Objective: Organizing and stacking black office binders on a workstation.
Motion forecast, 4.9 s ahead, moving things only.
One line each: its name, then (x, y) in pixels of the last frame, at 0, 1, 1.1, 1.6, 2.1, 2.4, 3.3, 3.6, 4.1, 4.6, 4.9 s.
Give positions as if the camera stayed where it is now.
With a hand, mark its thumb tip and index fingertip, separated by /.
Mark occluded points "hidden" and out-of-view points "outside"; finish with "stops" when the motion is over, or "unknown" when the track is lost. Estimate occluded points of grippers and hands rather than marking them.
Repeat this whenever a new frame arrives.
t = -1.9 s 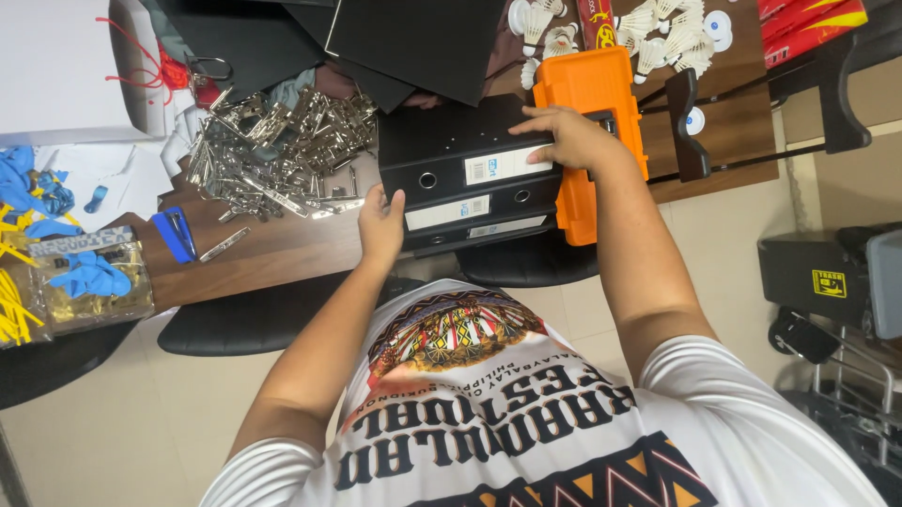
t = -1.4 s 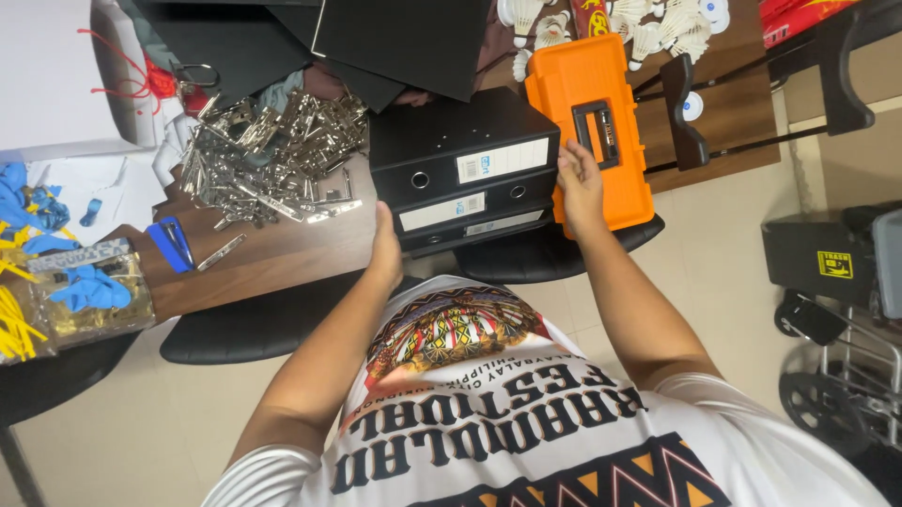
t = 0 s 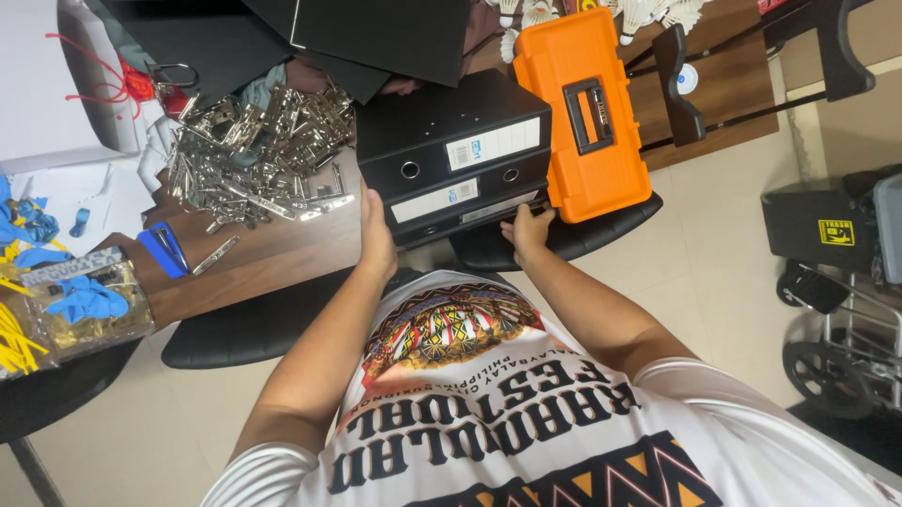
black lever arch binder: (454, 141) (424, 147) stops
black lever arch binder: (383, 28) (383, 28) (383, 28) (383, 28) outside outside outside outside (284, 5) (305, 68) (277, 62)
left hand: (371, 189)/(368, 171) (336, 183)/(335, 161) (331, 164)/(330, 137) (310, 83)/(311, 57) (295, 74)/(298, 52) (300, 83)/(301, 63) outside (335, 43)/outside (304, 92)/(280, 29) (164, 57)/(181, 30) (192, 77)/(223, 83)
right hand: (524, 205)/(539, 201) (474, 214)/(466, 202) (464, 154)/(453, 138) (385, 45)/(373, 15) (407, 94)/(392, 22) outside outside outside outside (417, 20)/(399, 18) outside

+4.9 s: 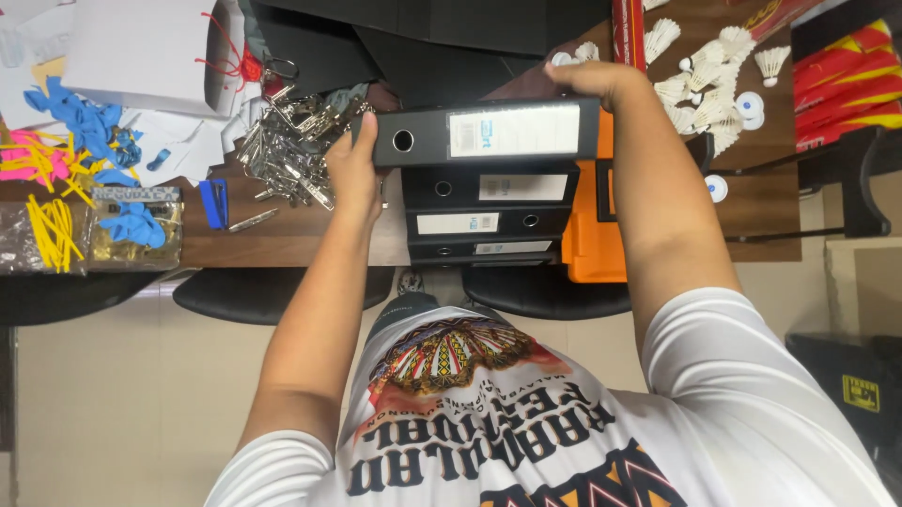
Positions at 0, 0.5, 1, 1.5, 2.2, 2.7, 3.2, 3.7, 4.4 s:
black lever arch binder: (482, 134) (504, 118) (505, 132) (514, 130) (523, 117) (482, 139) stops
black lever arch binder: (423, 20) (423, 20) (423, 20) (423, 20) (423, 20) (423, 20) outside outside outside
left hand: (367, 114)/(384, 123) (394, 112)/(412, 126) (405, 118)/(419, 130) (416, 122)/(419, 123) (401, 104)/(394, 106) (351, 39)/(355, 33) (336, 30)/(334, 35) (332, 8)/(320, 2) (500, 81)/(478, 38)
right hand: (545, 70)/(550, 89) (639, 73)/(601, 73) (636, 90)/(583, 103) (622, 84)/(582, 94) (584, 88)/(595, 65) (479, 25)/(480, 7) (489, 39)/(489, 52) (512, 14)/(502, 18) (557, 30)/(524, 26)

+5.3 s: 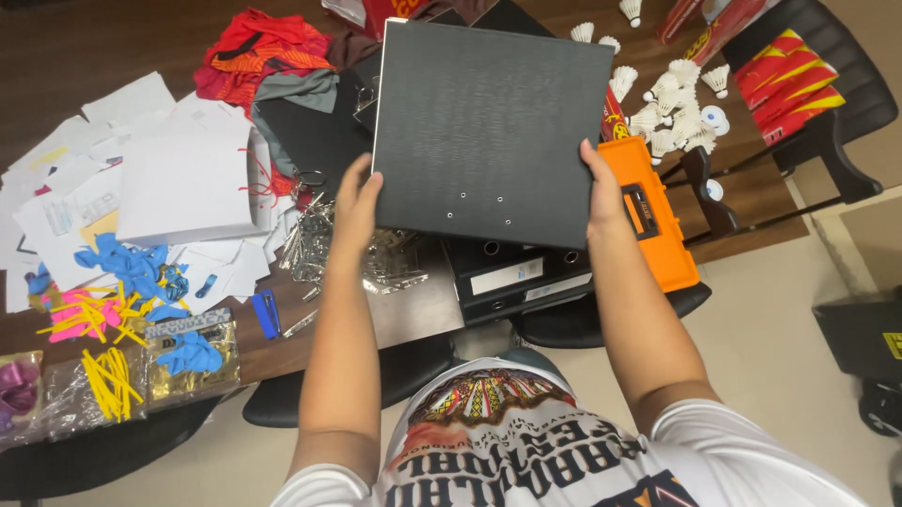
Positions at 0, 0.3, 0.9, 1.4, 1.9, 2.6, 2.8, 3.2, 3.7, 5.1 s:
black lever arch binder: (489, 134) (492, 143) (507, 159) (512, 153) (532, 149) (492, 84) (483, 69) (473, 53) (462, 44) (552, 155)
black lever arch binder: (500, 20) (500, 20) (500, 20) (500, 20) (500, 20) (500, 20) (564, 7) (539, 23) (519, 2) (535, 49)
brown cloth: (352, 54) (352, 54) (352, 54) (352, 54) (352, 54) (512, 167) (513, 121) stops
left hand: (374, 175)/(353, 152) (382, 170)/(398, 164) (381, 149)/(416, 150) (391, 159)/(417, 160) (528, 209)/(493, 118) (444, 149)/(422, 91) (438, 146)/(409, 90) (427, 142)/(394, 88) (412, 138)/(382, 88) (511, 193)/(518, 135)
right hand: (587, 143)/(558, 142) (628, 113)/(585, 96) (609, 95)/(585, 106) (593, 83)/(563, 103) (587, 58)/(563, 85) (529, 185)/(503, 176) (521, 182)/(487, 149) (511, 143)/(487, 119) (505, 99)/(496, 68) (613, 107)/(585, 112)

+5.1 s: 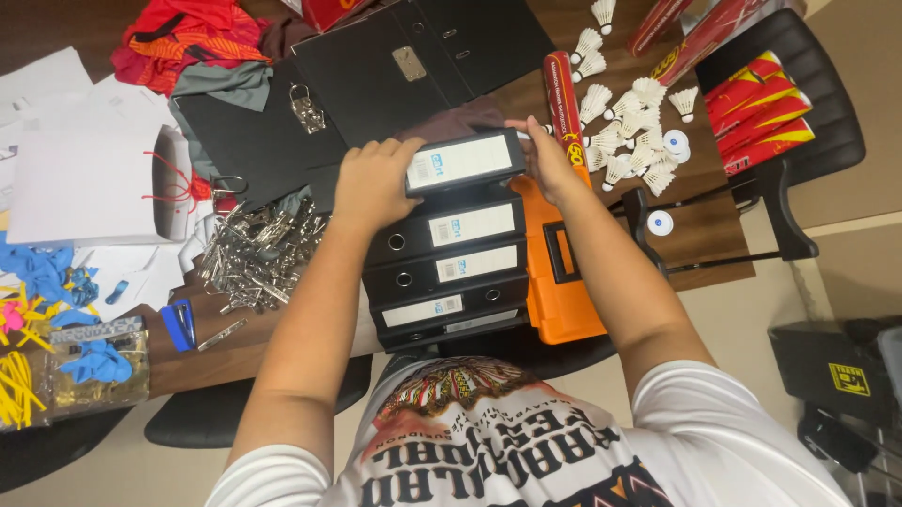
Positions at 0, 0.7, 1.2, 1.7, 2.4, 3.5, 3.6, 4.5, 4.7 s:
black lever arch binder: (427, 169) (421, 193) (418, 181) (420, 176) (446, 205) stops
black lever arch binder: (426, 56) (426, 56) (426, 56) (426, 56) (426, 56) (435, 3) (420, 8) (425, 85) (405, 95)
left hand: (417, 203)/(420, 144) (352, 164)/(337, 151) (356, 187)/(333, 174) (343, 190)/(334, 177) (324, 106)/(319, 89) (345, 120)/(337, 126) (338, 126)/(336, 109) (395, 146)/(331, 77) (385, 151)/(252, 109)
right hand: (530, 120)/(505, 123) (508, 140)/(502, 148) (489, 147)/(498, 135) (493, 150)/(504, 133) (497, 71)/(511, 40) (525, 38)/(524, 53) (518, 47)/(521, 51) (480, 159)/(477, 154) (475, 181)/(468, 171)

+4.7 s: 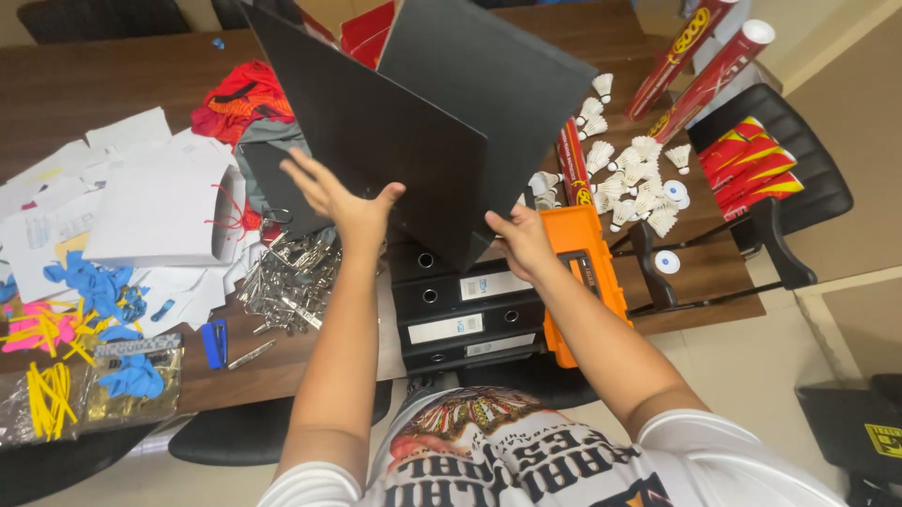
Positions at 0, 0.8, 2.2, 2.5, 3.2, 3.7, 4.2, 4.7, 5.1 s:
black lever arch binder: (437, 127) (412, 192) (450, 169) (461, 169) (467, 184) (465, 182) (468, 196) (459, 172) (459, 172)
black lever arch binder: (279, 183) (279, 183) (279, 183) (279, 183) (279, 183) (279, 183) (279, 183) (352, 131) (352, 119)
left hand: (412, 183)/(305, 145) (394, 197)/(329, 197) (350, 158)/(351, 152) (372, 159)/(367, 161) (399, 187)/(392, 188) (378, 193)/(394, 187) (326, 205)/(339, 201) (293, 212)/(301, 213) (293, 193)/(311, 208)
right hand: (489, 214)/(483, 206) (419, 310)/(464, 251) (544, 119)/(520, 129) (541, 128)/(517, 147) (551, 155)/(535, 164) (543, 164)/(524, 180) (566, 165)/(576, 144) (532, 195)/(546, 163) (523, 188)/(537, 159)

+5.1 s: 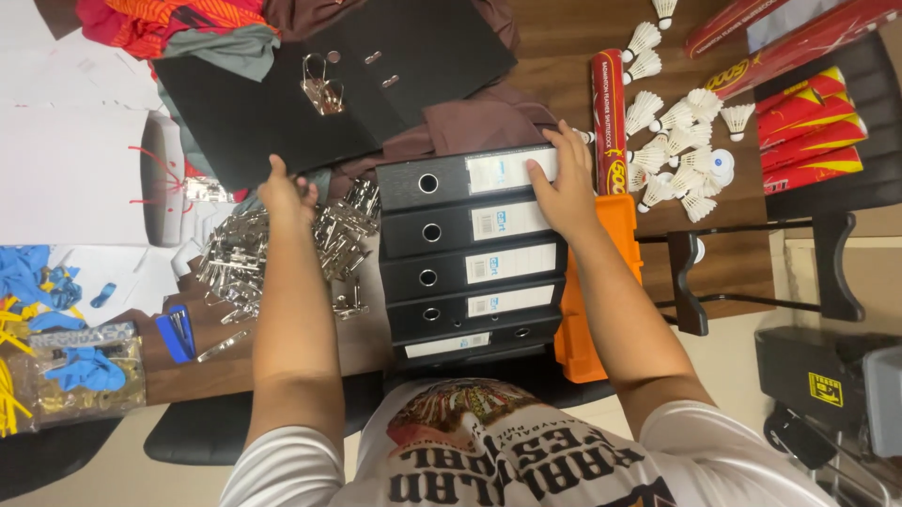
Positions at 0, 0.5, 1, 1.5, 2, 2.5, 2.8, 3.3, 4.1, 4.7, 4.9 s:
black lever arch binder: (338, 82) (270, 94) (264, 117) (454, 136) (479, 169) (480, 154) (460, 148) (467, 95) outside outside outside
brown cloth: (472, 120) (472, 120) (472, 120) (472, 120) (472, 120) (472, 120) (472, 120) (444, 105) (431, 97) (426, 83) outside
left hand: (272, 155)/(292, 173) (187, 134)/(214, 160) (89, 203)/(124, 195) (271, 182)/(289, 186) (479, 225)/(466, 192) (418, 202)/(415, 163) (310, 201)/(279, 125) (387, 126)/(264, 19) (324, 101)/(215, 56) (331, 128)/(233, 79) (335, 139)/(242, 92)
right hand: (530, 165)/(547, 133) (530, 140)/(542, 115) (563, 128)/(576, 103) (584, 137)/(575, 113) (471, 229)/(463, 201) (523, 196)/(519, 164) (585, 158)/(548, 149) (599, 53)/(557, 48) (517, 79)/(522, 69) (554, 4)/outside (516, 89)/(564, 89)

